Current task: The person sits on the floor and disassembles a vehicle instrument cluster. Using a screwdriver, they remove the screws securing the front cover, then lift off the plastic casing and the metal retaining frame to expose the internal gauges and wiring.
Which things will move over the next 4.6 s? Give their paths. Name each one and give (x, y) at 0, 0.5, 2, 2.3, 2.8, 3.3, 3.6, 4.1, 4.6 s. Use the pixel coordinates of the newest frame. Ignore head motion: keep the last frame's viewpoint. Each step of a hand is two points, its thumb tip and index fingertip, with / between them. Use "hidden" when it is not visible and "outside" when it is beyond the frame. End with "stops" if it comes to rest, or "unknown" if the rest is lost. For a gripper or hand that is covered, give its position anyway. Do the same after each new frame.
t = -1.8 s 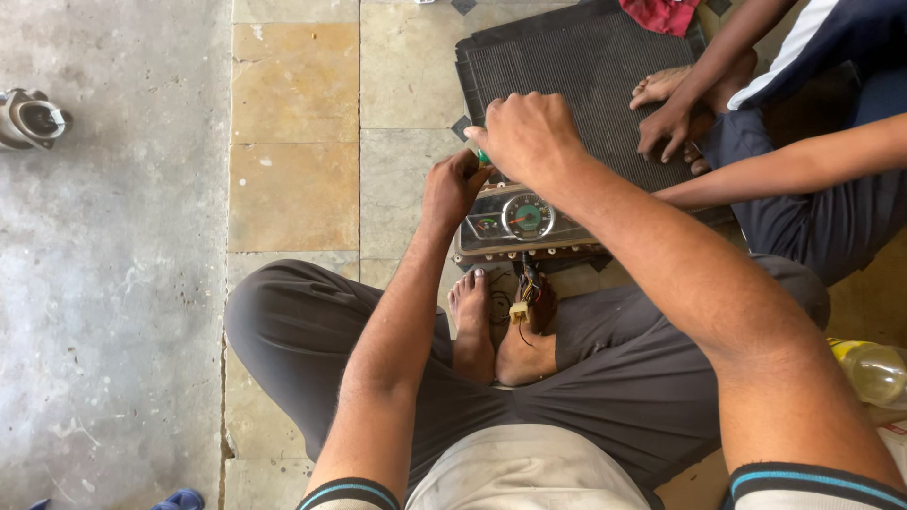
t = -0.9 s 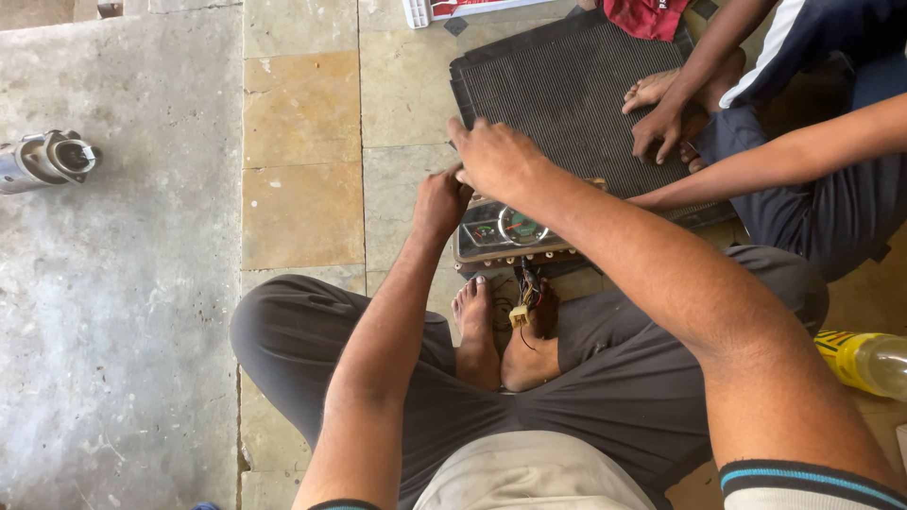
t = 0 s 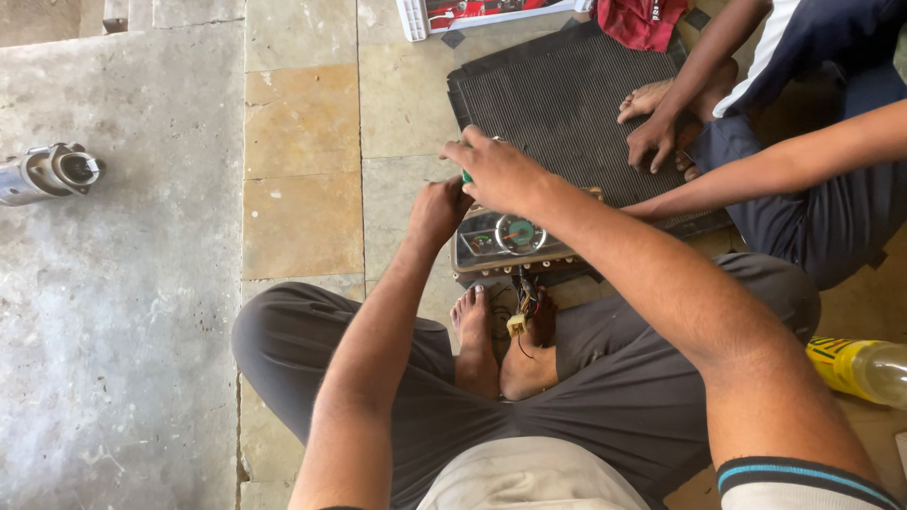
green-handled screwdriver: (466, 177) (511, 179) (596, 157) (600, 155) (522, 166) (534, 164) (537, 160) (538, 158) (530, 166)
left hand: (475, 190)/(464, 184) (470, 207)/(467, 204) (522, 216)/(520, 205) (521, 216)/(520, 204) (498, 204)/(495, 193) (517, 199)/(518, 187) (516, 199)/(517, 190) (517, 197)/(517, 186) (526, 215)/(500, 188)
right hand: (467, 186)/(450, 159) (524, 174)/(527, 151) (653, 120)/(654, 103) (624, 127)/(654, 90) (525, 169)/(533, 138) (527, 160)/(535, 126) (530, 157)/(538, 122) (528, 156)/(539, 119) (517, 164)/(530, 132)

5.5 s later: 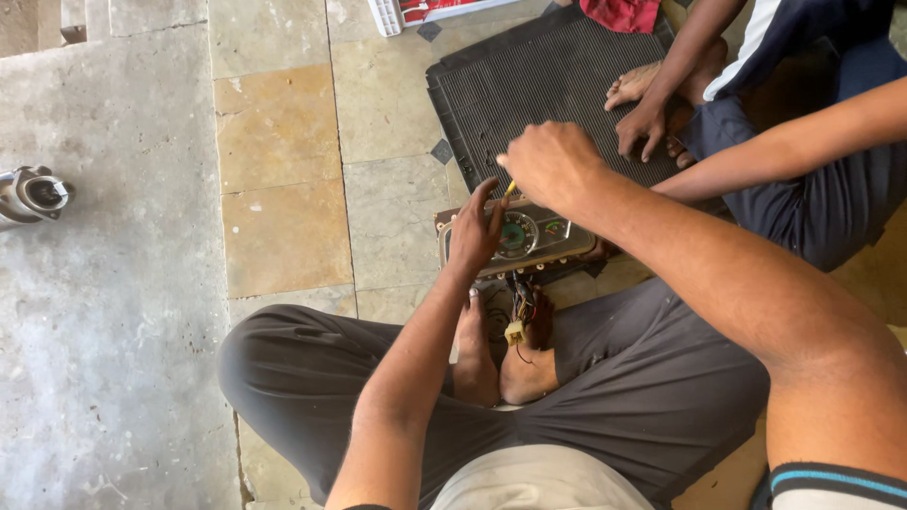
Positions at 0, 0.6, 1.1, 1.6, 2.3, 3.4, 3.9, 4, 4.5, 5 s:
green-handled screwdriver: (512, 186) hidden hidden hidden (504, 161) (515, 161) (623, 103) (679, 112) (704, 131) (689, 138)
left hand: (505, 201)/(495, 181) (516, 188)/(512, 183) (514, 194)/(506, 192) (516, 195)/(510, 191) (512, 187)/(495, 187) (513, 202)/(500, 201) (512, 195)/(501, 197) (511, 195)/(500, 199) (524, 163)/(499, 174) (510, 284)/(497, 200)
right hand: (513, 170)/(551, 177) (500, 163)/(525, 148) (499, 175)/(521, 152) (512, 191)/(514, 160) (491, 183)/(531, 160) (507, 169)/(517, 142) (612, 120)/(622, 97) (664, 127)/(681, 103) (697, 134)/(718, 117) (678, 140)/(701, 126)

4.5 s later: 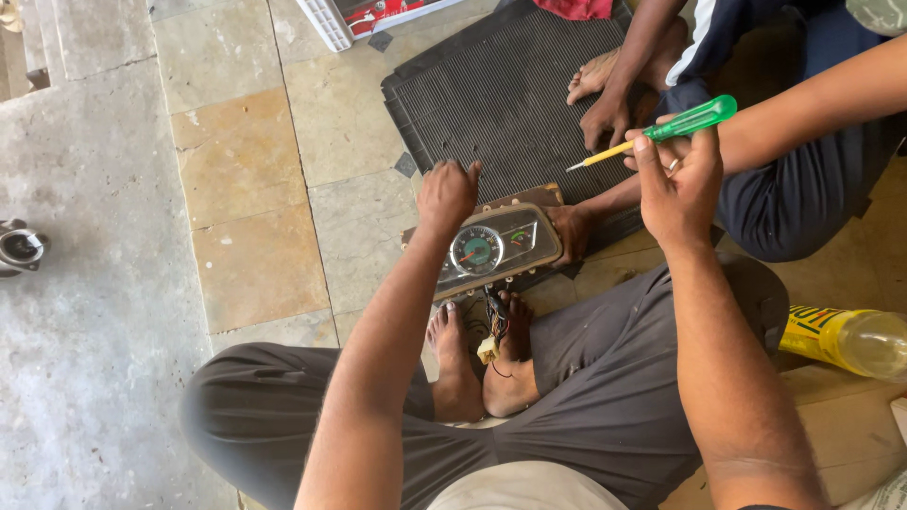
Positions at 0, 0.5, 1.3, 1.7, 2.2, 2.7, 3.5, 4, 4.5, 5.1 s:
green-handled screwdriver: (649, 136) (634, 143) (631, 146) (632, 147) (629, 148) (628, 152) (619, 161) (613, 164) (612, 167) (588, 169)
left hand: (479, 173)/(457, 185) (476, 299)/(454, 214) (473, 298)/(457, 212) (472, 294)/(456, 210) (472, 296)/(459, 209) (472, 299)/(464, 211) (476, 301)/(462, 213) (471, 290)/(468, 209) (475, 293)/(467, 208) (418, 285)/(402, 283)
right hand: (642, 139)/(663, 119) (623, 148)/(647, 130) (618, 148)/(641, 125) (619, 149)/(641, 130) (616, 152)/(638, 133) (614, 154)/(636, 136) (607, 163)/(629, 136) (599, 167)/(616, 148) (598, 172)/(615, 150) (577, 187)/(575, 173)

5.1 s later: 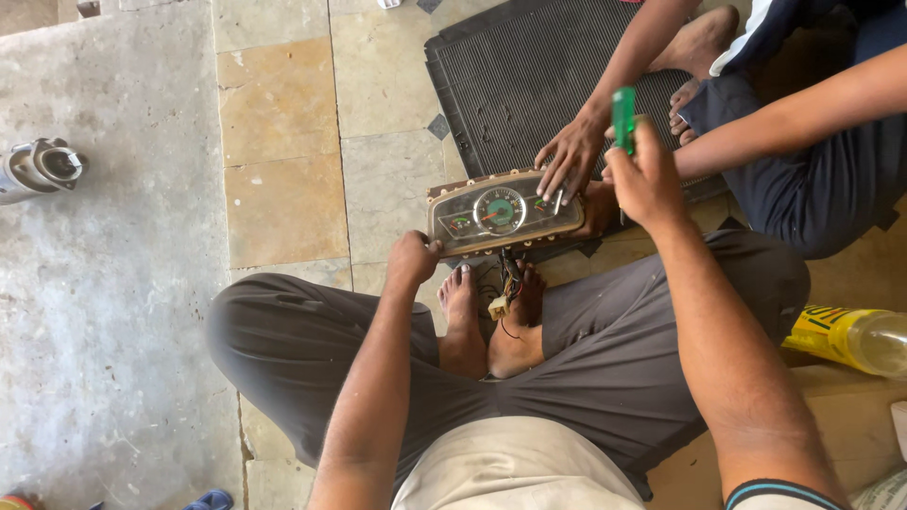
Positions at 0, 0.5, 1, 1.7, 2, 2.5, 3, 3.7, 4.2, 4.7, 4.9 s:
green-handled screwdriver: (625, 130) (543, 227) (542, 242) (542, 239) (539, 231) (545, 208) (550, 185) (559, 164) stops
left hand: (439, 242)/(424, 240) (441, 242)/(427, 237) (445, 233)/(429, 231) (440, 218)/(421, 215) (444, 215)/(429, 207) (446, 212)/(430, 203) (445, 193)/(431, 192) (467, 190)/(462, 186) (466, 191)/(460, 186) (462, 187)/(455, 184) (460, 183)/(453, 183)
right hand: (611, 147)/(611, 135) (513, 235)/(514, 211) (513, 243)/(513, 241) (516, 244)/(514, 230) (510, 237)/(509, 224) (516, 211)/(518, 206) (531, 204)/(542, 189) (548, 183)/(557, 168) (549, 183)/(556, 157) (547, 184)/(546, 158) (549, 184)/(548, 159)

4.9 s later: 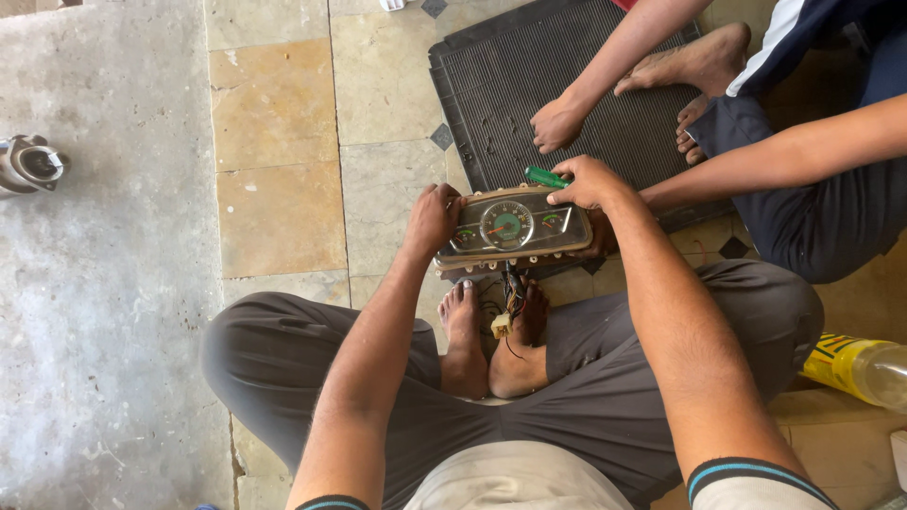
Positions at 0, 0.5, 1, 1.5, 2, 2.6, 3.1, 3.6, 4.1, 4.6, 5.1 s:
green-handled screwdriver: (556, 181) (559, 183) (559, 171) (564, 169) (574, 158) (614, 134) (608, 164) (598, 199) (599, 208) stops
thin metal retaining frame: (512, 225) (516, 228) (512, 224) (509, 231) (512, 219) (365, 170) (379, 181) stops
left hand: (462, 199)/(455, 198) (469, 197)/(456, 192) (521, 198)/(502, 184) (535, 190)/(529, 185) (505, 186)/(491, 173) (347, 182)/(338, 179) (461, 273)/(444, 187) (457, 274)/(449, 193) (450, 251)/(425, 212) (424, 238)/(429, 230) (423, 229)/(428, 226)
right hand: (552, 202)/(551, 177) (553, 203)/(554, 176) (549, 200)/(559, 183) (548, 200)/(568, 184) (553, 186)/(565, 178) (589, 148)/(594, 157) (599, 178)/(604, 183) (575, 197)/(576, 191) stops

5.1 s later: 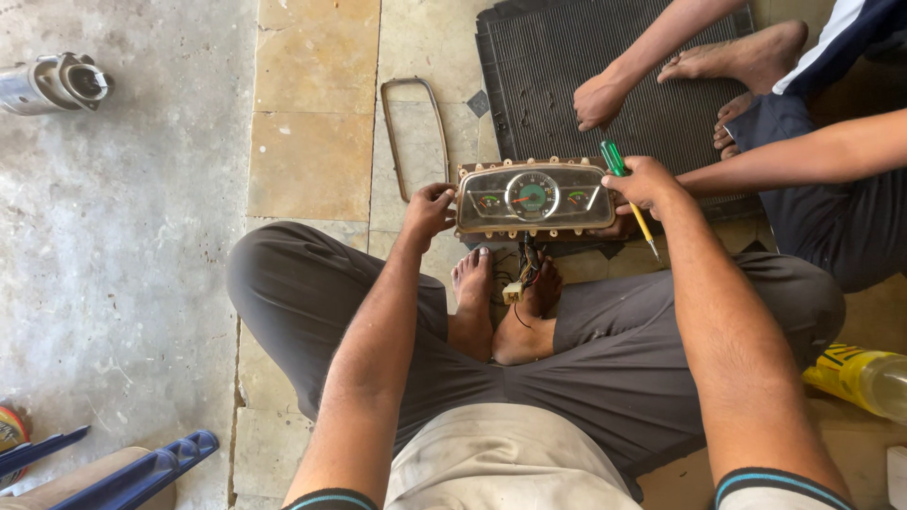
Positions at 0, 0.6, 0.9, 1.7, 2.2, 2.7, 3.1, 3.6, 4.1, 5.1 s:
left hand: (452, 191)/(457, 190) (455, 173)/(459, 186) (456, 179)/(459, 190) (457, 179)/(453, 187) (448, 229)/(446, 214) (456, 234)/(447, 220) (457, 226)/(447, 217) (460, 227)/(446, 217) (455, 226)/(446, 213) (457, 223)/(448, 204)
right hand: (604, 180)/(607, 179) (607, 169)/(609, 178) (607, 168)/(610, 179) (607, 166)/(612, 178) (601, 168)/(606, 176) (602, 169)/(610, 177) (603, 169)/(607, 174) (604, 172)/(609, 175) (602, 175)/(605, 176) (602, 161)/(606, 176)

